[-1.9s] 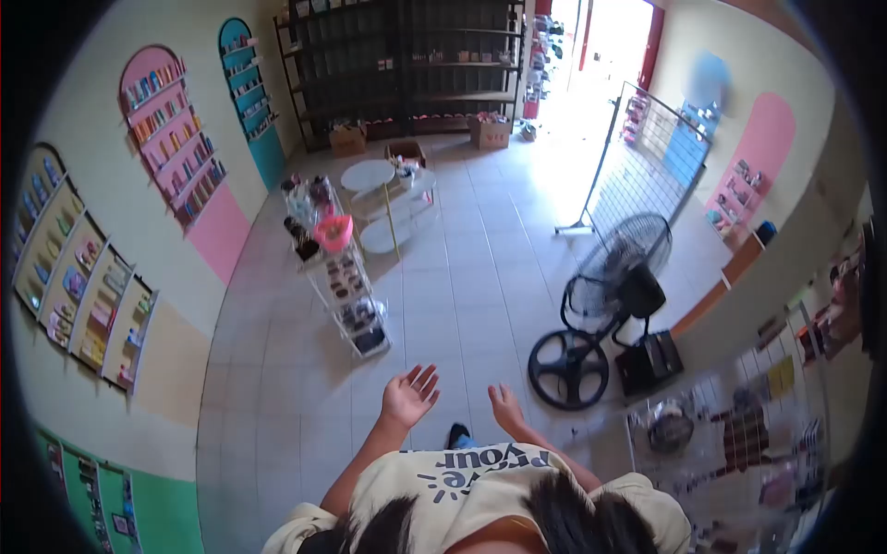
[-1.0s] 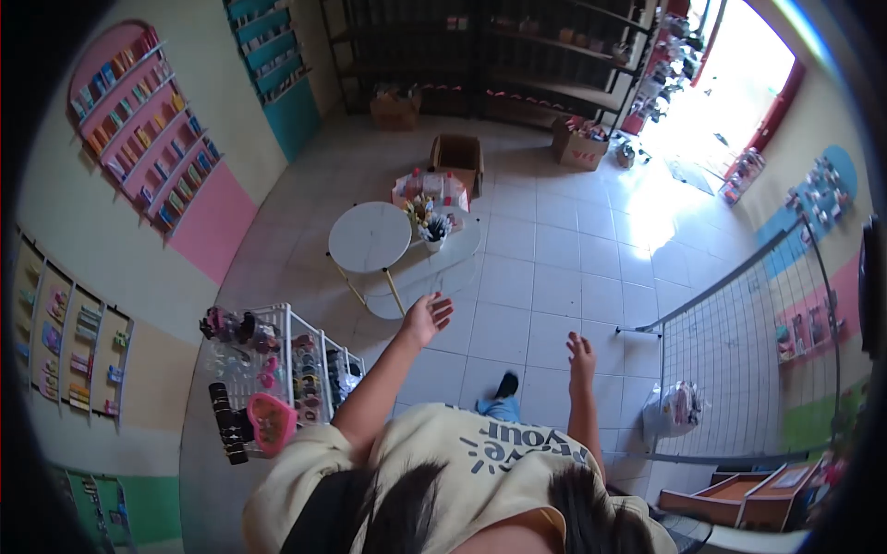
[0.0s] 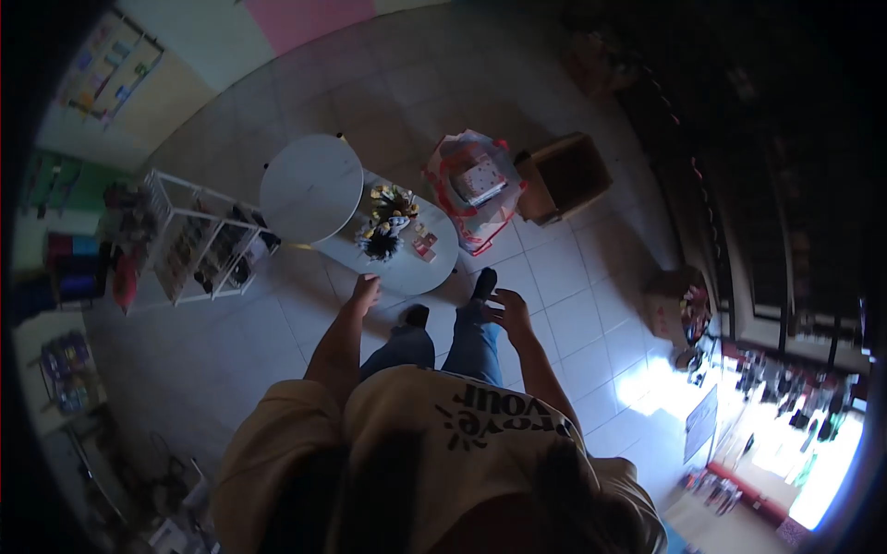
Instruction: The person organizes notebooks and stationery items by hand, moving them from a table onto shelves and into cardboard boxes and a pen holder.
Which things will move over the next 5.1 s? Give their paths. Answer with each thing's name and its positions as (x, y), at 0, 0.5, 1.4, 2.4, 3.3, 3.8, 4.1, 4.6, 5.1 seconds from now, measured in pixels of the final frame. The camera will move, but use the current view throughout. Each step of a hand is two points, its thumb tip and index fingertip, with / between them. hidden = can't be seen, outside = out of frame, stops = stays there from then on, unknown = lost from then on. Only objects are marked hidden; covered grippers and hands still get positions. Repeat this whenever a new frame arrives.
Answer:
white holder of black pens: (378, 242) (380, 248) (325, 250) (278, 196) stops
woven holder of colorful pens: (392, 211) (395, 209) (391, 157) (309, 152) stops
small clear box with pink item: (424, 249) (424, 249) (424, 249) (424, 249) (424, 249) (424, 249) (424, 249) (420, 248) (402, 245)
small clear box with yellow item: (430, 240) (430, 240) (430, 240) (430, 240) (430, 240) (430, 240) (430, 240) (425, 236) (406, 230)
left hand: (379, 278)/(379, 277) (383, 255)/(385, 253) (319, 263)/(319, 261) (271, 204)/(277, 205) (259, 207)/(267, 213) (314, 234)/(323, 229) (386, 252)/(395, 252) (434, 256)/(401, 249) (418, 248)/(389, 246)
right hand: (500, 291)/(496, 289) (414, 210)/(410, 202) (414, 146)/(403, 151) (280, 146)/(269, 139) (293, 111)/(284, 102) (338, 162)/(337, 124) (323, 173)/(326, 133) (419, 226)/(431, 214) (405, 234)/(412, 230)

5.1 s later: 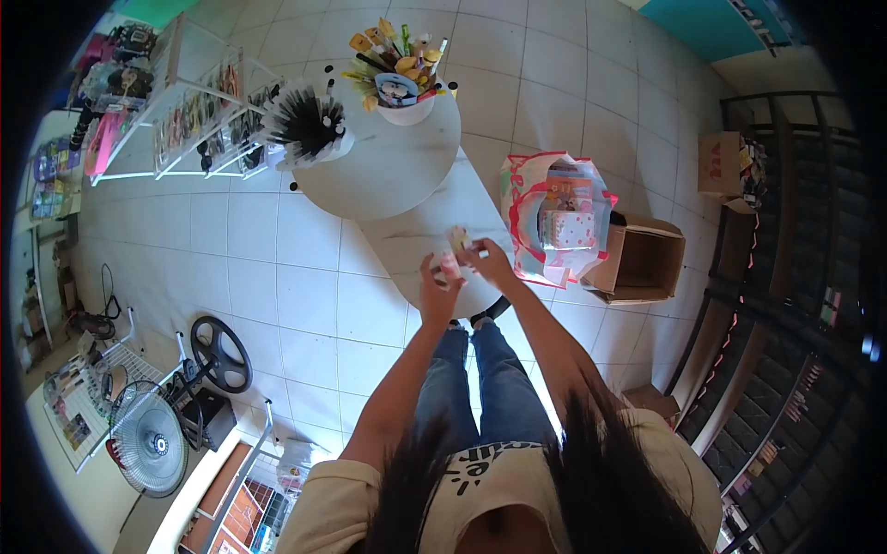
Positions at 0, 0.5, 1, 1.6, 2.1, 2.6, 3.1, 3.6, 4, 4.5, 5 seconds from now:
small clear box with pink item: (448, 267) (374, 202) (373, 180) (366, 189) stops
small clear box with yellow item: (462, 247) (439, 173) (414, 158) (421, 154) (416, 159) stops
open empty cardboard box: (640, 259) (640, 259) (640, 259) (640, 259) (640, 259) (640, 259) (640, 259) (635, 263) (648, 229) (639, 151) (639, 151)
left hand: (464, 283)/(431, 257) (390, 211)/(356, 187) (390, 189)/(362, 167) (382, 194)/(357, 175) (378, 282)/(358, 264) (488, 309)/(486, 293) (566, 254)/(549, 248) (540, 258)/(537, 248) (550, 256)/(549, 244) (571, 258)/(551, 243) (570, 238)/(546, 237)
right hand: (459, 256)/(468, 250) (440, 192)/(438, 158) (423, 177)/(416, 143) (427, 168)/(412, 138) (552, 256)/(560, 243) (576, 254)/(566, 207) (578, 227)/(587, 193) (614, 264)/(625, 248) (633, 231)/(640, 212) (597, 164)/(600, 152) (570, 243)/(558, 213)

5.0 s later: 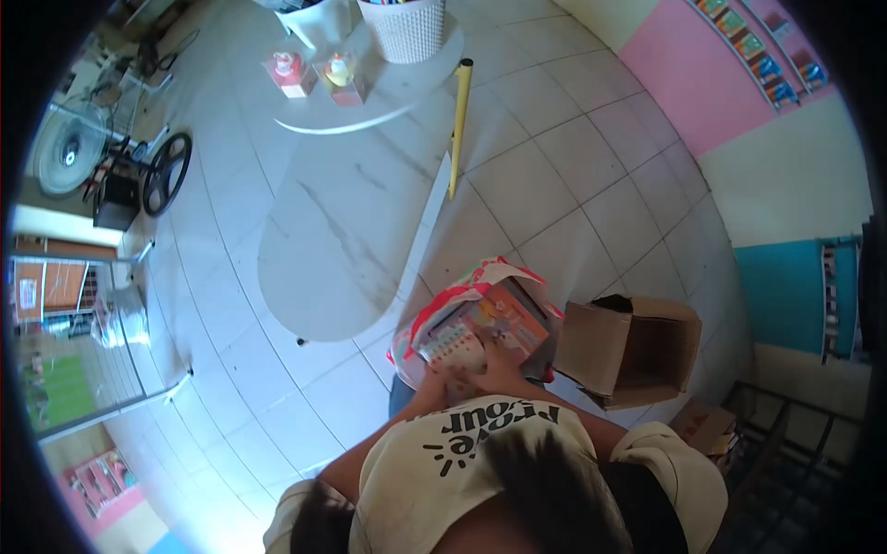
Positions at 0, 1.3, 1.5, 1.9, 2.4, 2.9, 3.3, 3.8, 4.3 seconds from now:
white tote bag with red handles: (478, 330) (479, 328) (477, 328) (476, 328) (454, 335) (465, 338) stops
stack of dotted spiral notepads: (456, 348) (590, 249) (598, 272) (568, 259) (555, 252) stops
pink and orange notebook pack: (506, 321) (506, 321) (506, 321) (492, 329) (485, 333) (508, 355) (453, 266) (415, 178) (427, 168)
left hand: (465, 371)/(446, 349) (467, 361)/(452, 318) (466, 361)/(450, 316) (465, 356)/(449, 313) (456, 356)/(441, 354) (468, 366)/(456, 364) (400, 352)/(390, 328) (480, 346)/(433, 337) (471, 352)/(454, 355)
right hand: (458, 374)/(480, 336) (603, 239)/(594, 244) (606, 261)/(600, 263) (569, 251)/(584, 249) (563, 255)/(578, 254) (528, 313)/(532, 288) (493, 244)/(485, 247) (411, 177)/(428, 177) (406, 188)/(410, 184)

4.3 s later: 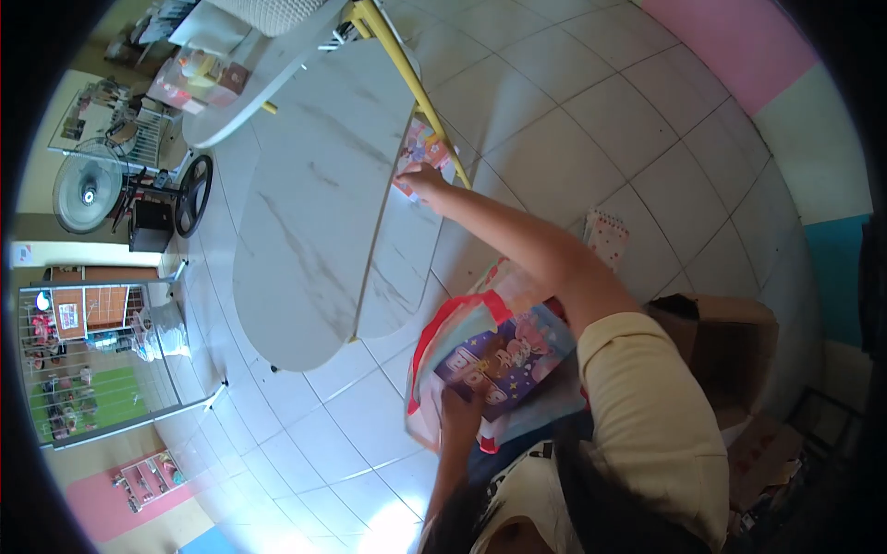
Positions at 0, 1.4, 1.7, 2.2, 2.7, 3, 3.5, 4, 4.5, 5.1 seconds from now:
white tote bag with red handles: (492, 360) (492, 360) (492, 360) (492, 360) (492, 360) (492, 360) (492, 360) (492, 360) (495, 386) (480, 359)
purple cartoon notebook pack: (504, 361) (428, 237) (408, 193) (409, 148) (412, 146) (416, 154) stops
gray racing notebook pack: hidden (504, 351) (504, 351) (504, 351) (504, 351) (504, 351) (500, 347) (497, 361) (502, 315) (414, 158)
left hand: (484, 381)/(466, 382) (386, 281)/(398, 267) (376, 228)/(375, 217) (371, 173)/(373, 168) (373, 171)/(374, 163) (364, 174)/(363, 170) (426, 282)/(426, 266) (478, 396)/(451, 387) (455, 418)/(442, 399) (467, 373)/(447, 384)
right hand: (397, 180)/(405, 175) (462, 173)/(451, 174) (504, 177)/(492, 181) (561, 218)/(550, 223) (560, 213)/(550, 219) (564, 219)/(555, 224) (513, 324)/(529, 290) (509, 347)/(532, 312) (568, 275)/(551, 267) (393, 170)/(402, 171)

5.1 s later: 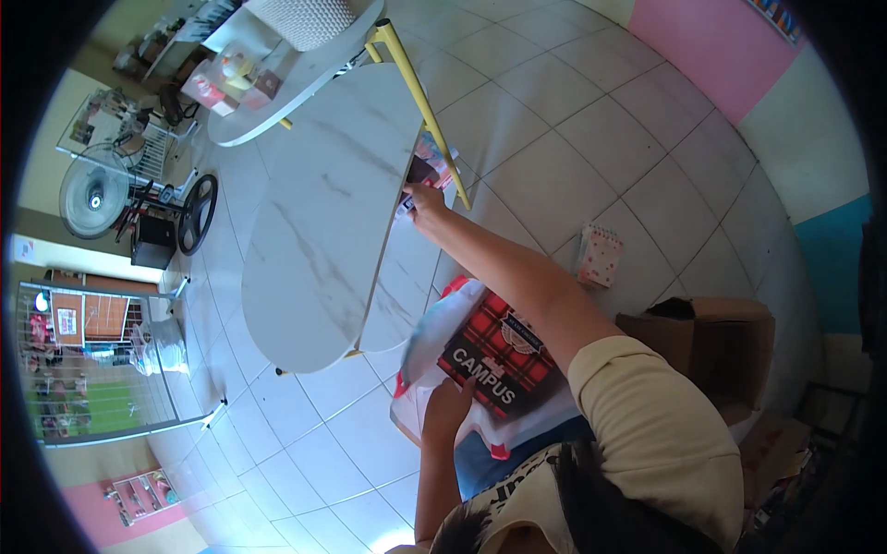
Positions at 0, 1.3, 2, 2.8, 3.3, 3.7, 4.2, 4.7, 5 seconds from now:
red plaid Campus notebook pack: (502, 353) (522, 347) (280, 343) (208, 258) (172, 363) stops
red plaid Campus notebook pack: hidden (496, 404) (496, 404) (503, 356) (484, 441) (371, 522) (191, 317) (232, 239) (265, 250)
left hand: (474, 378)/(454, 391) (512, 395)/(472, 390) (483, 372)/(474, 354) (491, 358)/(459, 333) (513, 423)/(480, 405) (367, 445)/(335, 434) (313, 285)/(231, 273) (332, 242)/(257, 219) (330, 234)/(256, 220)
right hand: (400, 187)/(408, 189) (549, 361)/(557, 335) (239, 285)/(226, 244) (211, 174)/(200, 141) (519, 350)/(516, 323) (423, 376)/(410, 321) (152, 248)/(164, 230) (235, 241)/(234, 234) (503, 313)/(519, 295)

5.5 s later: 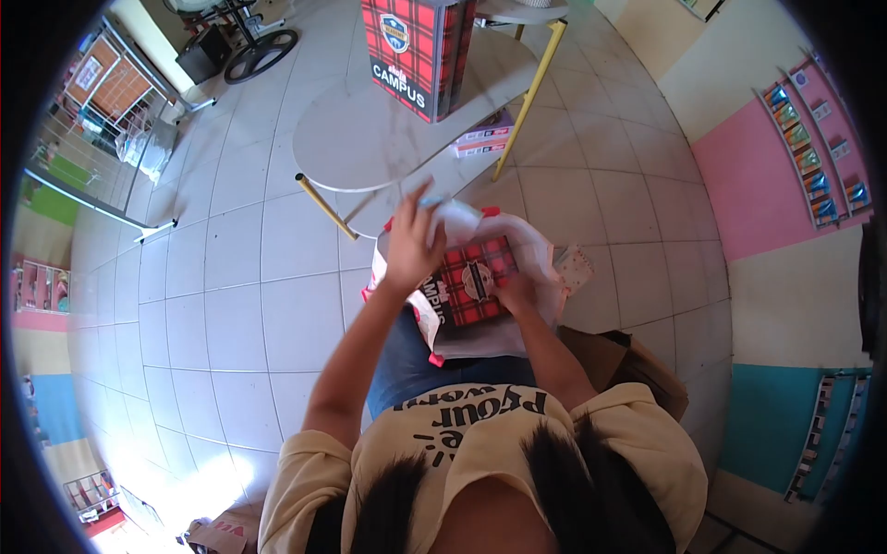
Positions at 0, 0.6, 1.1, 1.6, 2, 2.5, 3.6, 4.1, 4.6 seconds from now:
red plaid Campus notebook pack: (468, 283) (419, 280) (314, 69) (386, 46) (397, 53) (391, 35) stops
red plaid Campus notebook pack: hidden (464, 301) (464, 301) (464, 301) (470, 280) (459, 281) (330, 91) (355, 67) (353, 74)
left hand: (438, 220)/(440, 193) (411, 297)/(396, 269) (416, 127)/(334, 75) (435, 109)/(379, 54) (430, 107)/(376, 56) (401, 266)/(395, 232) (364, 286)/(363, 250) stops
right hand: (487, 290)/(518, 277) (441, 259)/(444, 228) (336, 28)/(339, 9) (529, 51)/(536, 49) (487, 267)/(506, 262) (476, 285)/(511, 266) (344, 51)/(339, 6) (360, 21)/(363, 16) (433, 189)/(442, 193)

